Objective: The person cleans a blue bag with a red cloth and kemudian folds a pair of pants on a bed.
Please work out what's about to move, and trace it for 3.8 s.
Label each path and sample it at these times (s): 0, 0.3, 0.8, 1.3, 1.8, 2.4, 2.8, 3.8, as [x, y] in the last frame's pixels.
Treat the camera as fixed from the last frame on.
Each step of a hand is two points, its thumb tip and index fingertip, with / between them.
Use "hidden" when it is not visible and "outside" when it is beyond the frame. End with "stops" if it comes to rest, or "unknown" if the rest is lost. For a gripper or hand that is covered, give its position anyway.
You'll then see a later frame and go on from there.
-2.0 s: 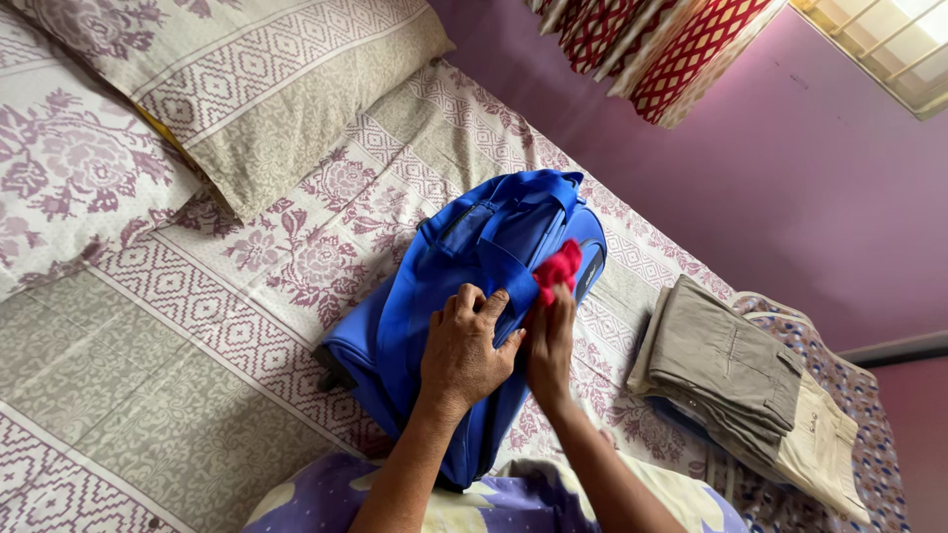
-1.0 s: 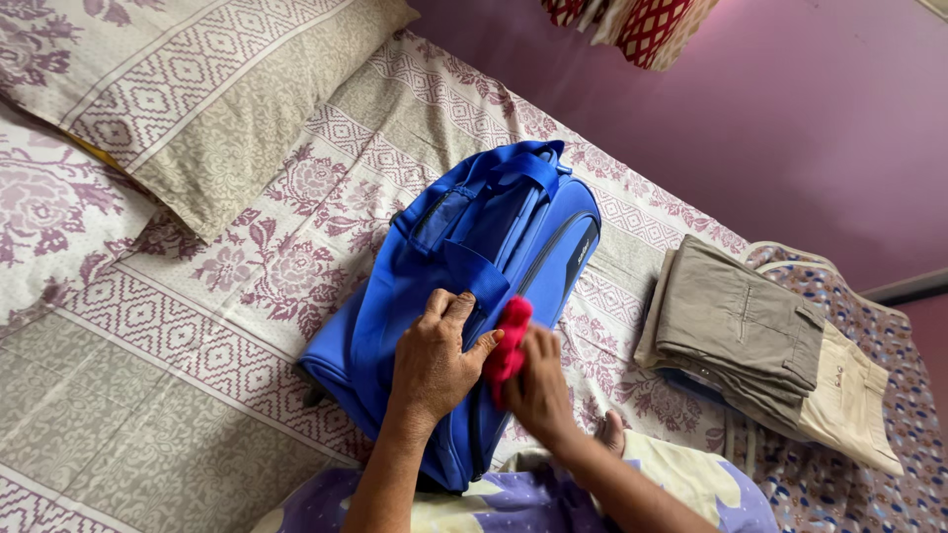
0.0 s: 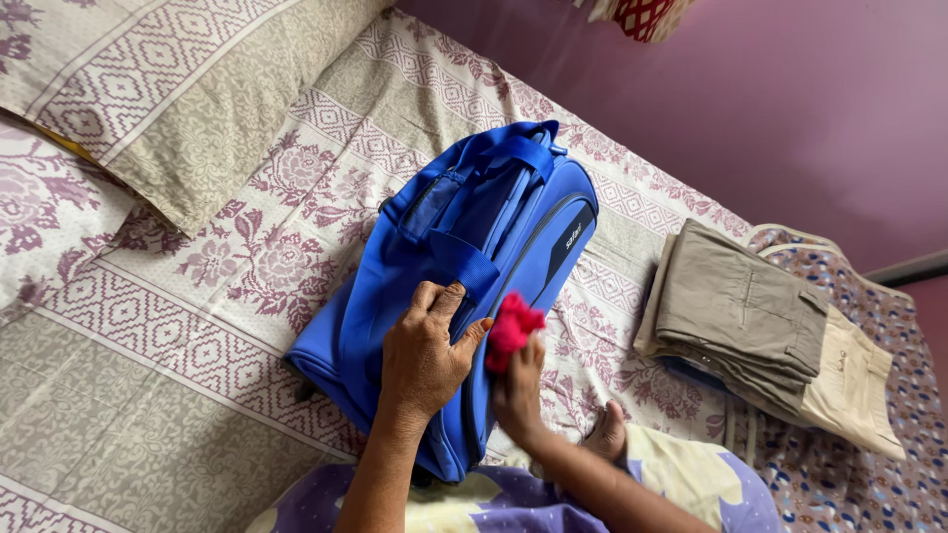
blue duffel bag: [450, 289] [452, 280] [450, 298] [444, 296] [441, 313] [434, 304] [448, 303] [517, 269]
red cloth: [512, 329] [592, 202] [564, 300] [554, 160] [578, 305] [548, 298] [476, 371] [562, 374]
left hand: [488, 319]/[463, 289] [495, 315]/[470, 285] [495, 331]/[470, 297] [482, 335]/[458, 315] [337, 277]/[355, 244] [418, 241]/[365, 227] [213, 261]/[246, 262] [442, 233]/[432, 212]
right hand: [495, 368]/[502, 334] [570, 231]/[583, 200] [549, 308]/[543, 304] [554, 219]/[566, 149] [571, 332]/[569, 294] [519, 281]/[522, 262] [507, 373]/[484, 344] [547, 386]/[557, 358]

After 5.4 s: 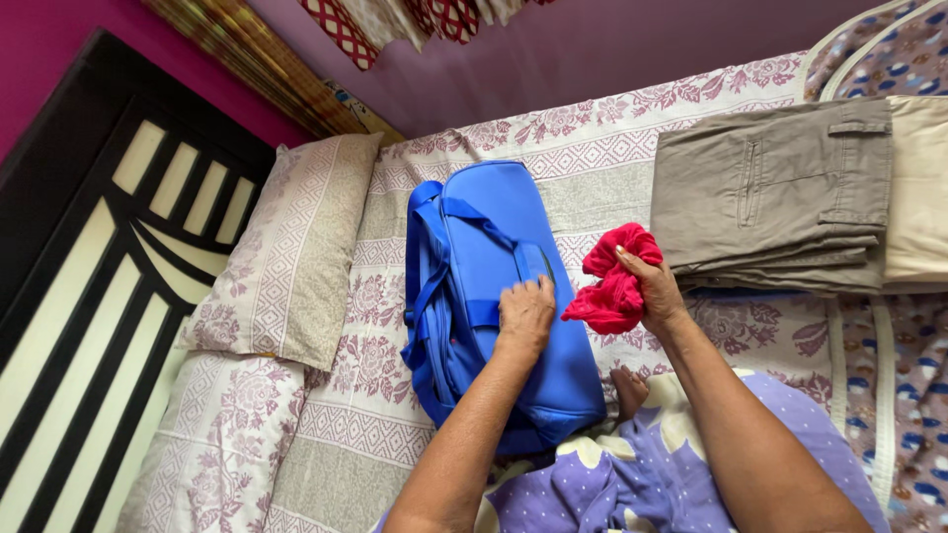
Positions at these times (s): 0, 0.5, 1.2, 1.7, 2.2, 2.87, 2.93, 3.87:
blue duffel bag: [496, 303] [485, 302] [478, 310] [457, 333] [438, 346] [445, 340] [445, 339] [454, 352]
red cloth: [613, 280] [595, 280] [553, 326] [474, 369] [501, 409] [522, 425] [513, 420] [446, 305]
left hand: [541, 307]/[538, 273] [379, 320]/[329, 320] [463, 354]/[437, 344] [418, 376]/[404, 361] [423, 379]/[418, 361] [423, 384]/[410, 357] [423, 385]/[414, 354] [424, 391]/[406, 350]
right hand: [621, 250]/[619, 246] [608, 251]/[601, 246] [553, 335]/[546, 311] [479, 365]/[461, 333] [511, 402]/[509, 390] [538, 430]/[537, 419] [519, 411]/[507, 395] [469, 348]/[464, 335]

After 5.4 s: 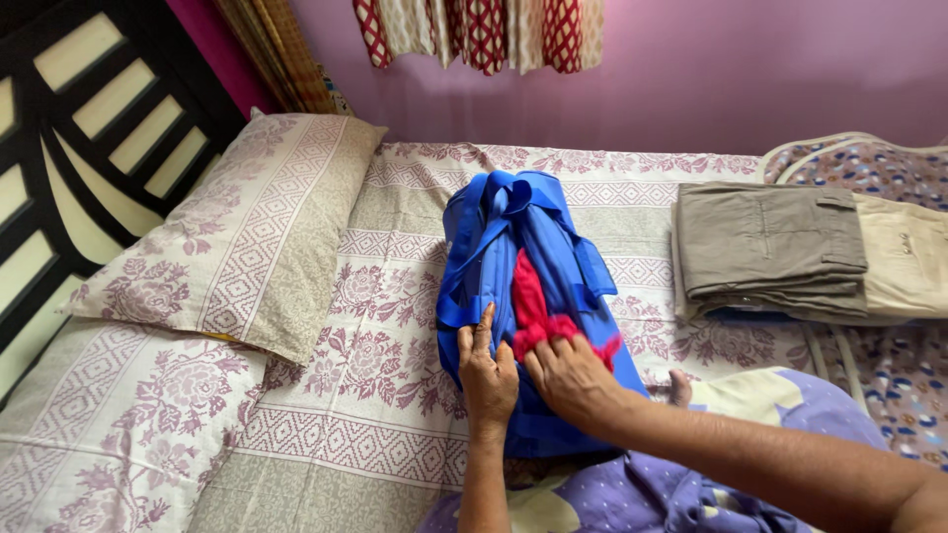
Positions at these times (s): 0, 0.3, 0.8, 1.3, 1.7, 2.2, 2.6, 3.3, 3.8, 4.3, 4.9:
blue duffel bag: [533, 308] [529, 295] [569, 295] [547, 301] [534, 295] [555, 309] [584, 313] [566, 314] [564, 307] [553, 305] [489, 300]
red cloth: [542, 314] [576, 352] [629, 378] [676, 360] [689, 349] [682, 355] [646, 385] [649, 387] [653, 380] [621, 381] [550, 370]
left hand: [501, 343]/[491, 303] [522, 350]/[508, 318] [573, 389]/[577, 374] [553, 372]/[558, 375] [532, 351]/[538, 359] [531, 363]/[535, 356] [558, 376]/[571, 361] [538, 328]/[557, 310] [548, 325]/[560, 306] [533, 302]/[546, 296] [407, 352]/[395, 331]
right hand: [546, 374]/[539, 359] [604, 355]/[587, 337] [656, 372]/[647, 353] [690, 354]/[683, 324] [701, 345]/[696, 326] [693, 352]/[686, 323] [643, 400]/[640, 338] [646, 399]/[632, 331] [668, 372]/[638, 328] [610, 386]/[608, 364] [578, 369]/[555, 351]

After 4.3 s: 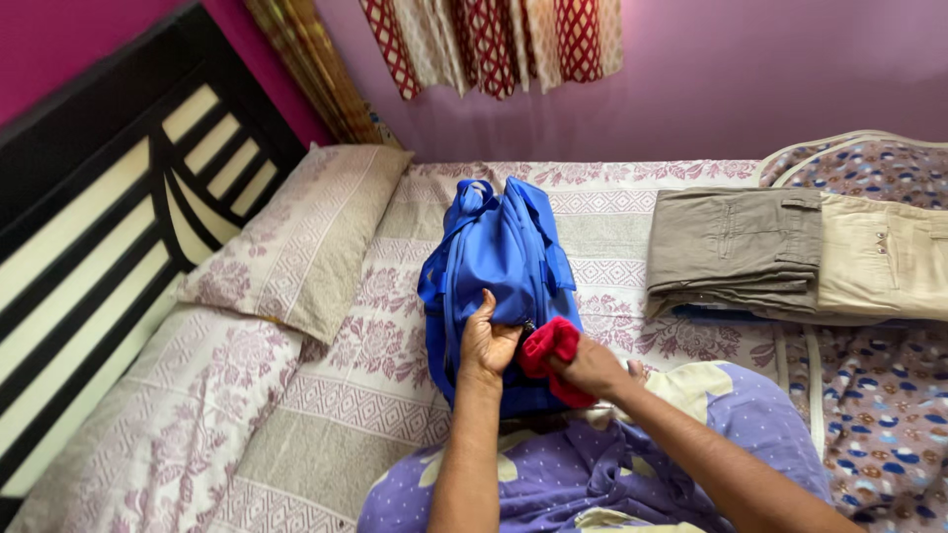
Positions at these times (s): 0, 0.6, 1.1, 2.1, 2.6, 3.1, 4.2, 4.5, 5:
blue duffel bag: [501, 293] [449, 287] [451, 297] [456, 308] [452, 294] [459, 296] [456, 298] [456, 300] [440, 284]
red cloth: [554, 355] [501, 347] [579, 314] [514, 235] [566, 240] [473, 274] [578, 297] [574, 272] [452, 314]
left hand: [483, 290]/[496, 286] [382, 320]/[379, 307] [464, 284]/[442, 268] [481, 351]/[481, 342] [424, 298]/[378, 271] [418, 303]/[397, 289] [427, 313]/[392, 316] [408, 310]/[394, 323] [397, 305]/[390, 319]
right hand: [541, 358]/[547, 343] [523, 346]/[508, 332] [576, 303]/[575, 304] [540, 248]/[528, 222] [574, 236]/[568, 216] [469, 295]/[465, 279] [573, 294]/[578, 289] [569, 269]/[569, 255] [455, 347]/[444, 328]

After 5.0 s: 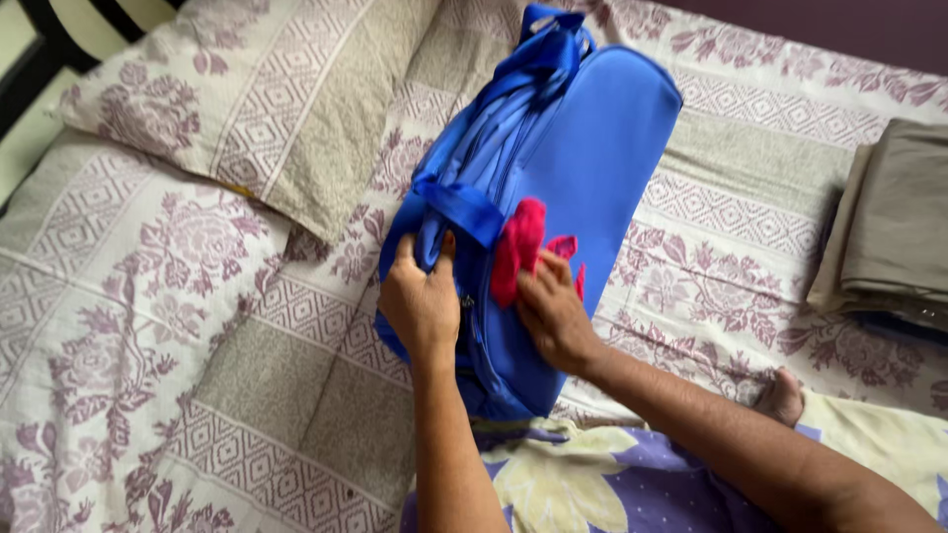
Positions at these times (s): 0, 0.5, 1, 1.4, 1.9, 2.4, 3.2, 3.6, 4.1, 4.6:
blue duffel bag: [526, 207] [519, 218] [513, 229] [510, 232] [529, 220] [540, 213] [536, 217] [537, 220] [526, 228] [521, 220]
red cloth: [526, 252] [601, 222] [519, 361] [587, 359] [614, 299] [655, 187] [631, 70] [524, 272] [585, 91] [682, 112]
left hand: [450, 233]/[430, 247] [452, 236]/[430, 251] [453, 236]/[428, 253] [449, 239]/[425, 254] [456, 240]/[432, 251] [463, 238]/[436, 247] [468, 239]/[443, 230] [469, 243]/[445, 232] [463, 247]/[439, 238] [465, 242]/[441, 231]
right hand: [521, 302]/[512, 275] [587, 257]/[584, 250] [529, 407]/[523, 400] [587, 407]/[569, 398] [611, 292]/[631, 281] [657, 175]/[661, 162] [618, 90]/[636, 59] [535, 300]/[521, 276] [579, 118]/[592, 81] [693, 87]/[693, 93]

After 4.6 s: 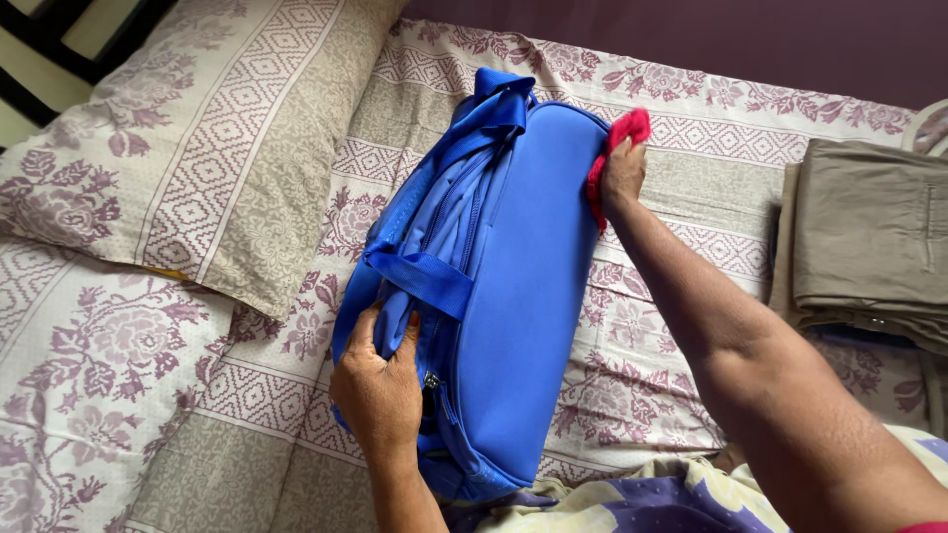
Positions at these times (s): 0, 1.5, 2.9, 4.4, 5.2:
blue duffel bag: [471, 284] [442, 294] [467, 291] [496, 296] [481, 286]
red cloth: [616, 157] [469, 454] [587, 309] [667, 318] [693, 327]
left hand: [413, 313]/[388, 302] [409, 318]/[383, 308] [408, 311]/[383, 304] [432, 326]/[418, 313] [507, 232]/[503, 139]
right hand: [623, 134]/[624, 139] [490, 493]/[464, 490] [568, 312]/[577, 283] [683, 279]/[673, 276] [701, 289]/[685, 272]

